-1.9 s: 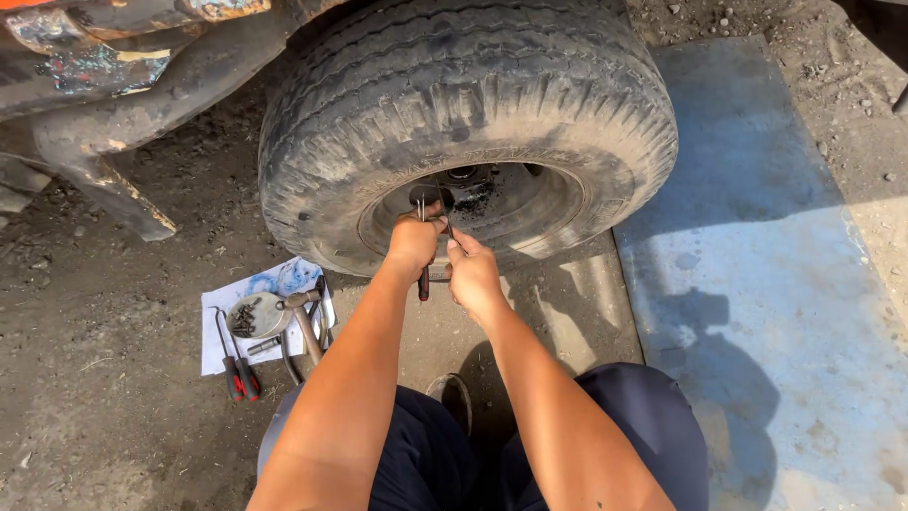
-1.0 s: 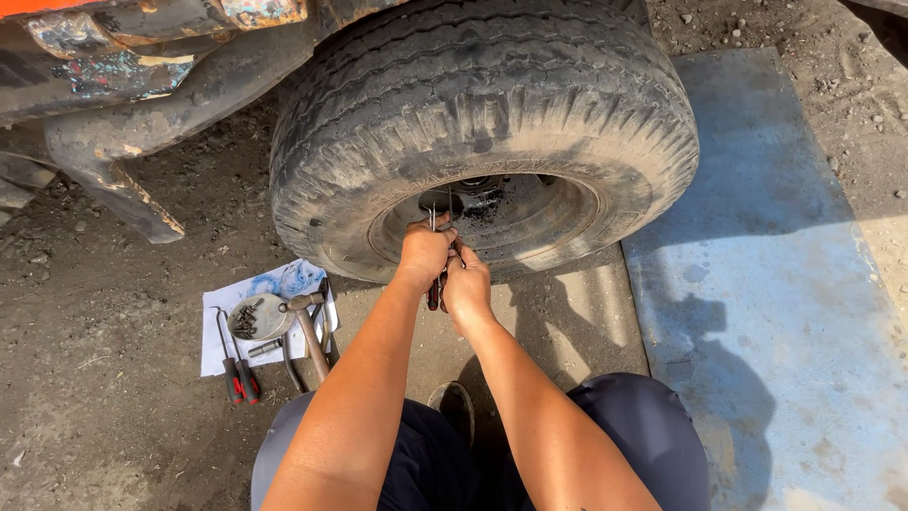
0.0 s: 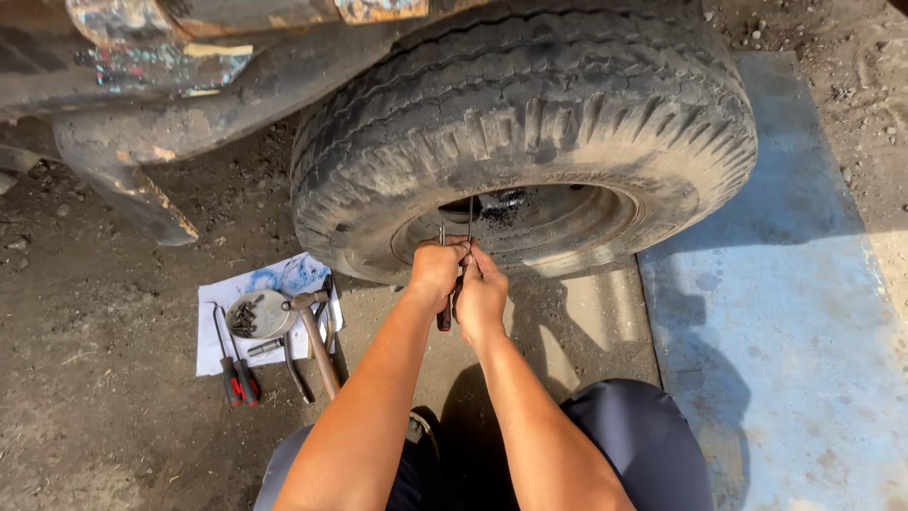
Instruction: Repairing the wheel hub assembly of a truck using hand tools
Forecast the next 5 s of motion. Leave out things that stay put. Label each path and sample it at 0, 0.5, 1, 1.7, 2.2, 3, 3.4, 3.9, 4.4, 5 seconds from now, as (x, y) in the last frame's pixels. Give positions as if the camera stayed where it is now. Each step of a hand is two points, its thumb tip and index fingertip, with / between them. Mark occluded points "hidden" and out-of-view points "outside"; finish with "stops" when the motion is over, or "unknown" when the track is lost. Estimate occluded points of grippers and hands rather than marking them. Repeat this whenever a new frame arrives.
red-handled snap ring pliers: (443, 277) (412, 259) (459, 256) (464, 251) (429, 238) (459, 240) (462, 241) (466, 246) (469, 246) (440, 236)
yellow and black screwdriver: (468, 253) (445, 242) (480, 259) (480, 255) (464, 231) (474, 253) (481, 248) (491, 250) (490, 254) (462, 248)
left hand: (468, 245)/(473, 246) (432, 248)/(423, 261) (484, 233)/(478, 235) (475, 234)/(474, 232) (458, 229)/(455, 235) (472, 234)/(467, 239) (475, 235)/(473, 240) (482, 232)/(478, 237) (485, 226)/(484, 235) (465, 226)/(461, 226)
right hand: (477, 249)/(474, 238) (436, 239)/(448, 225) (484, 250)/(477, 238) (486, 251)/(475, 239) (447, 247)/(441, 235) (473, 261)/(473, 250) (477, 262)/(474, 241) (488, 264)/(487, 244) (491, 257)/(483, 249) (442, 270)/(434, 252)

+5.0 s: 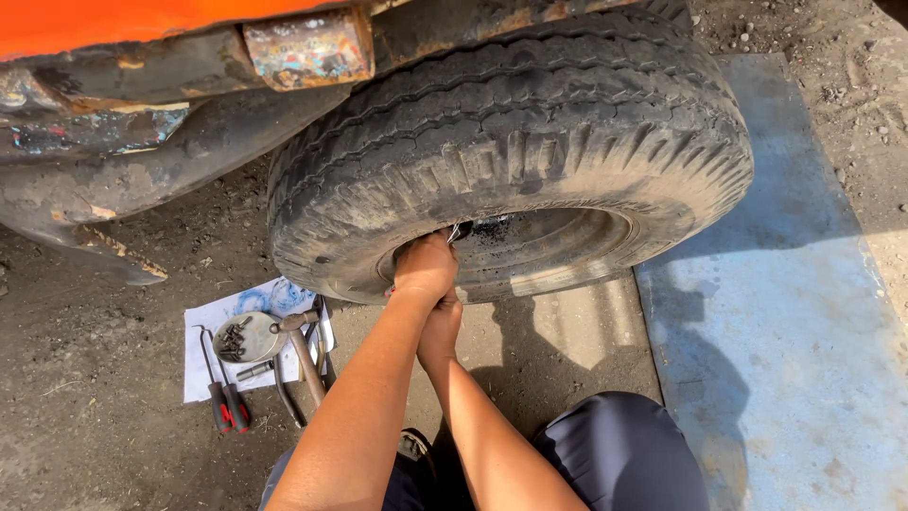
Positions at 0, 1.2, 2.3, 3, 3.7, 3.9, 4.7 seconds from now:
red-handled snap ring pliers: (427, 261) (450, 270) (437, 270) (444, 261) (450, 260) (449, 261) (439, 253)
yellow and black screwdriver: (451, 270) (472, 276) (460, 270) (457, 277) (466, 280) (470, 281) (462, 283)
left hand: (452, 251)/(448, 249) (462, 244)/(461, 244) (455, 260)/(454, 270) (455, 250)/(458, 245) (458, 245)/(458, 245) (461, 243)/(459, 244) (450, 230)/(448, 233)
right hand: (432, 293)/(422, 275) (460, 285)/(460, 268) (444, 297)/(442, 289) (452, 292)/(441, 287) (459, 287)/(458, 271) (465, 285)/(462, 269) (472, 285)/(473, 270)

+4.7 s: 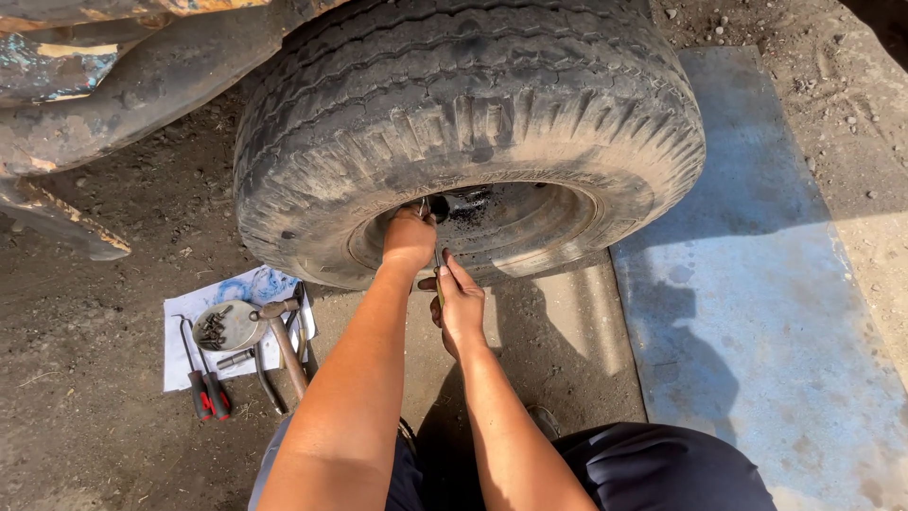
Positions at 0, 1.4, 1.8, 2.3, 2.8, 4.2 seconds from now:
red-handled snap ring pliers: (416, 240) (444, 268) (433, 254) (415, 245) (436, 249) (453, 262)
yellow and black screwdriver: (438, 270) (457, 276) (447, 266) (451, 266) (455, 266) (467, 266)
left hand: (426, 217)/(425, 221) (451, 245)/(450, 253) (441, 246)/(443, 256) (431, 230)/(436, 238) (448, 226)/(455, 228) (460, 245)/(453, 246)
right hand: (448, 271)/(450, 257) (464, 280)/(459, 268) (438, 291)/(434, 278) (423, 284)/(418, 273) (446, 278)/(451, 265) (474, 266)/(470, 265)

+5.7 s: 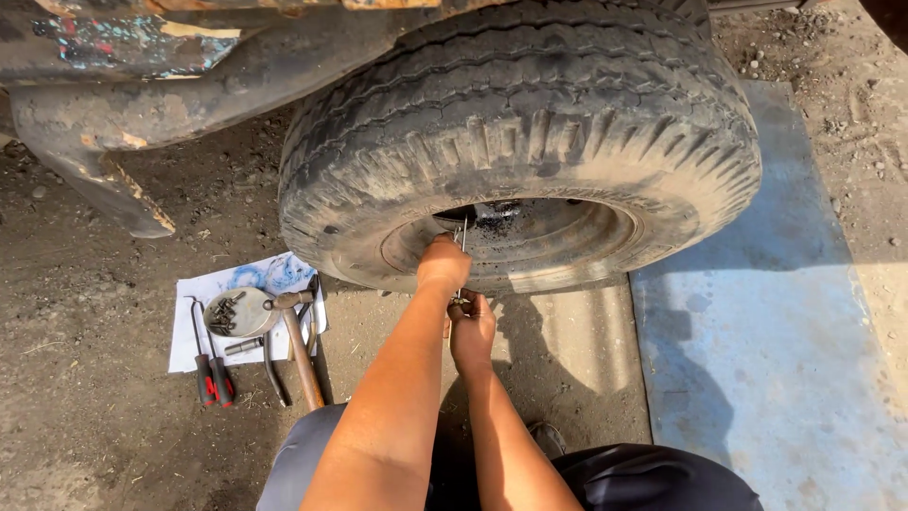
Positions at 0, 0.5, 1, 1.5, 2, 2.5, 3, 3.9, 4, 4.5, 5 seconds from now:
red-handled snap ring pliers: (448, 265) (464, 264) (465, 265) (465, 266) (466, 268) (464, 269) (461, 267) (475, 260) (476, 261) (476, 268) (465, 267)
yellow and black screwdriver: (461, 284) (486, 272) (486, 273) (485, 272) (479, 274) (478, 277) (471, 275) (493, 277) (496, 278) (490, 277) (484, 272)
left hand: (458, 256)/(461, 261) (484, 240)/(485, 242) (484, 241)/(484, 244) (481, 244)/(484, 249) (479, 249)/(477, 257) (475, 259)/(471, 268) (470, 255)/(468, 265) (493, 234)/(497, 236) (495, 237)/(500, 239) (486, 259)/(483, 268) (479, 256)/(473, 267)
right hand: (450, 303)/(454, 290) (484, 288)/(487, 269) (483, 289)/(485, 266) (484, 291)/(485, 269) (478, 287)/(473, 274) (463, 294)/(455, 286) (454, 293)/(454, 275) (497, 280)/(495, 264) (503, 279)/(500, 265) (493, 289)/(481, 289) (481, 281)/(476, 274)

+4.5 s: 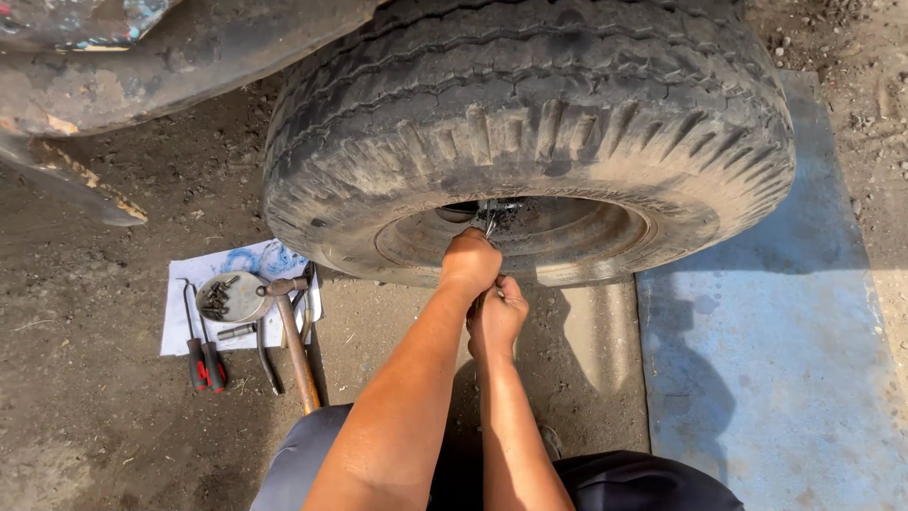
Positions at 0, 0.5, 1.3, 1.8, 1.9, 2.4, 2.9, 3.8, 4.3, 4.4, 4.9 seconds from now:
yellow and black screwdriver: (491, 271) (485, 265) (505, 273) (501, 278) (503, 272) (501, 272) (492, 266) (503, 282) (510, 264) stops
left hand: (488, 252)/(484, 262) (480, 250)/(474, 261) (507, 249)/(507, 258) (504, 238)/(508, 246) (504, 237)/(509, 245) (500, 240)/(503, 250) (494, 230)/(488, 240) (505, 224)/(506, 230) (510, 236)/(512, 236) (507, 239)/(510, 240) (505, 245)/(502, 241)
right hand: (494, 284)/(481, 284) (482, 275)/(476, 268) (500, 285)/(497, 275) (505, 286)/(505, 272) (510, 280)/(505, 268) (501, 282)/(498, 271) (487, 275)/(483, 262) (502, 278)/(505, 260) (514, 281)/(515, 268) (509, 285)/(510, 275) (507, 275)/(506, 267)

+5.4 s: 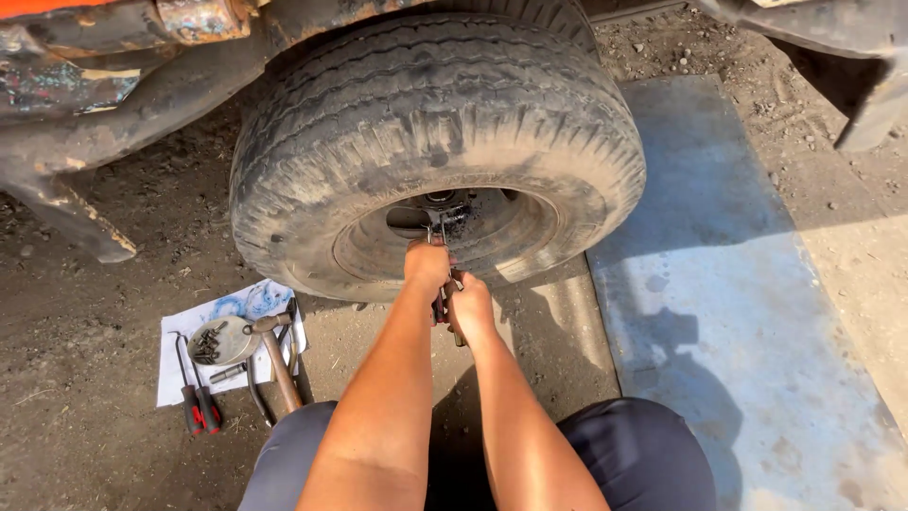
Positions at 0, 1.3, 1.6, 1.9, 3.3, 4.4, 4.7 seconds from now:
red-handled snap ring pliers: (436, 274) (450, 268) (459, 287) (460, 289) (457, 278) stops
yellow and black screwdriver: (453, 288) (471, 277) (479, 279) (477, 278) (473, 265) stops
left hand: (451, 247)/(448, 253) (462, 243)/(461, 231) (471, 258)/(467, 267) (465, 262)/(469, 268) (470, 244)/(470, 239) (471, 244)/(466, 251) (467, 247)/(470, 254)
right hand: (439, 286)/(440, 280) (478, 286)/(476, 274) (479, 281)/(469, 278) (479, 280)/(469, 280) (479, 279)/(479, 267) (474, 274)/(472, 269) (471, 283)/(468, 276)

